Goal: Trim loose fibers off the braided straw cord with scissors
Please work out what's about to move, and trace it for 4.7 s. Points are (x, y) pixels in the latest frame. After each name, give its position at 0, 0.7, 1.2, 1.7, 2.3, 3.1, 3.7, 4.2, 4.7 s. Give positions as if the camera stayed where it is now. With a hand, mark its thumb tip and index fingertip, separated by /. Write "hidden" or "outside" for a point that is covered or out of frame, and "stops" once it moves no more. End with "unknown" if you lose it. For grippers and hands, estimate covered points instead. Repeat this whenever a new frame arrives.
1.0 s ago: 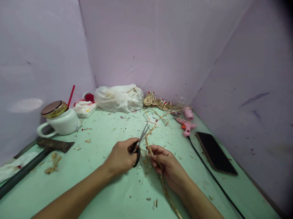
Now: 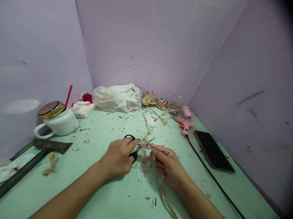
black-handled scissors: (139, 147) (139, 150) (139, 145) (131, 136) (137, 143) (138, 151) (138, 151) (137, 144) (137, 134)
braided straw cord: (152, 150) (152, 152) (151, 150) (151, 149) (150, 149) (151, 156) (151, 157) (151, 155) (149, 157)
left hand: (130, 156)/(140, 141) (127, 156)/(140, 147) (128, 154)/(138, 151) (135, 146)/(134, 138) (129, 152)/(137, 143) (124, 156)/(139, 146) (123, 156)/(139, 148) (126, 150)/(137, 146) (142, 139)/(139, 137)
right hand: (151, 150)/(147, 146) (149, 153)/(148, 159) (152, 151)/(148, 150) (151, 151)/(147, 148) (151, 153)/(146, 143) (156, 159)/(145, 153) (156, 160)/(144, 154) (156, 158)/(145, 150) (153, 160)/(145, 155)

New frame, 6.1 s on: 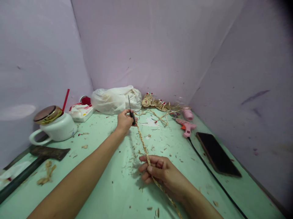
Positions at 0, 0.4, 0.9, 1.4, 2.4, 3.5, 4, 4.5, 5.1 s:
black-handled scissors: (131, 112) (135, 114) (133, 115) (141, 155) (136, 153) (135, 153) (136, 154) (135, 153) (130, 145)
braided straw cord: (147, 156) (146, 157) (157, 153) (158, 161) (154, 152) (153, 152) (154, 152) (155, 150) (157, 149)
left hand: (137, 118)/(134, 112) (141, 120)/(138, 114) (139, 121)/(137, 118) (130, 167)/(140, 151) (126, 163)/(137, 151) (124, 163)/(137, 153) (126, 165)/(136, 151) (122, 161)/(135, 149) (123, 156)/(130, 145)
right hand: (146, 168)/(141, 160) (146, 163)/(142, 158) (155, 155)/(152, 147) (156, 156)/(153, 147) (155, 156)/(152, 147) (154, 157)/(152, 149) (155, 153)/(152, 148) (154, 153)/(152, 148) (159, 158)/(153, 144)

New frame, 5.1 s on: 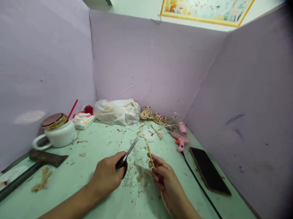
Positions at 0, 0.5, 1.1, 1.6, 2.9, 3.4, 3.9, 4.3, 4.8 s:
black-handled scissors: (127, 155) (131, 161) (131, 163) (133, 166) (134, 168) (132, 164) (130, 160) (129, 161) (135, 166)
left hand: (120, 165)/(127, 155) (122, 172)/(130, 158) (121, 171)/(131, 158) (122, 175)/(133, 161) (121, 178)/(133, 164) (123, 173)/(133, 160) (125, 170)/(132, 161) (126, 171)/(132, 161) (124, 177)/(134, 163)
right hand: (153, 169)/(148, 155) (151, 164)/(149, 156) (149, 165)/(146, 157) (151, 163)/(148, 157) (153, 164)/(158, 156) (151, 163)/(151, 159) (151, 161)/(153, 166) (150, 166)/(150, 161) (149, 164)/(148, 163)

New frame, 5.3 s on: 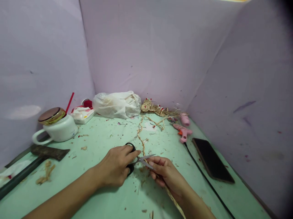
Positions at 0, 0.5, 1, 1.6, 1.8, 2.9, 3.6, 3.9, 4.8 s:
black-handled scissors: (139, 159) (139, 162) (134, 155) (133, 157) (133, 157) (132, 153) (130, 151) (133, 153) (132, 153)
braided straw cord: (147, 161) (148, 164) (151, 156) (152, 155) (153, 155) (154, 154) (155, 148) (154, 148) (152, 153)
left hand: (126, 167)/(141, 154) (126, 168)/(141, 159) (123, 165)/(134, 151) (122, 165)/(133, 152) (122, 166)/(133, 152) (124, 163)/(131, 150) (123, 161)/(129, 149) (124, 163)/(131, 150) (122, 160)/(131, 149)
right hand: (147, 161)/(144, 164) (148, 166)/(145, 164) (151, 160)/(149, 156) (151, 158)/(150, 153) (151, 157)/(150, 152) (155, 160)/(150, 151) (156, 151)/(152, 152) (155, 154)/(152, 145) (152, 154)/(146, 152)

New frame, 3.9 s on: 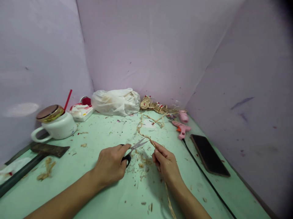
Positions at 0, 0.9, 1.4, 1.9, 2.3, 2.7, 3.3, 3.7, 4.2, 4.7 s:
black-handled scissors: (132, 149) (131, 149) (132, 150) (134, 148) (130, 148) (134, 152) (133, 155) (122, 141) (130, 138) (139, 155)
braided straw cord: (153, 144) (151, 149) (150, 148) (143, 157) (146, 150) (146, 154) (146, 156) (146, 151) (140, 160) (144, 162)
left hand: (123, 159)/(130, 146) (121, 156)/(130, 145) (119, 157)/(131, 147) (124, 156)/(134, 147) (123, 158)/(130, 147) (124, 163)/(134, 147) (121, 166)/(135, 152) (128, 149)/(126, 141) (138, 146)/(135, 137) (145, 165)/(138, 149)
right hand: (154, 150)/(151, 141) (151, 150)/(145, 148) (151, 151)/(145, 148) (146, 160)/(139, 155) (151, 154)/(145, 149) (149, 155)/(143, 150) (147, 158)/(142, 157) (149, 155)/(145, 151) (141, 166)/(140, 164) (149, 156)/(144, 150)

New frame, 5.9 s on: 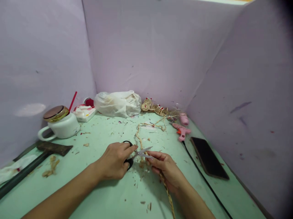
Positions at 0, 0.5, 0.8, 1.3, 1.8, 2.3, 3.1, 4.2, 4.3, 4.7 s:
right hand: (147, 158)/(144, 155) (148, 160)/(144, 157) (147, 159)/(144, 159) (151, 154)/(146, 152) (146, 161)/(141, 158) (145, 163)/(140, 163) (150, 162)/(142, 155) (149, 165)/(139, 161) (149, 165)/(139, 161) (148, 166)/(137, 162)

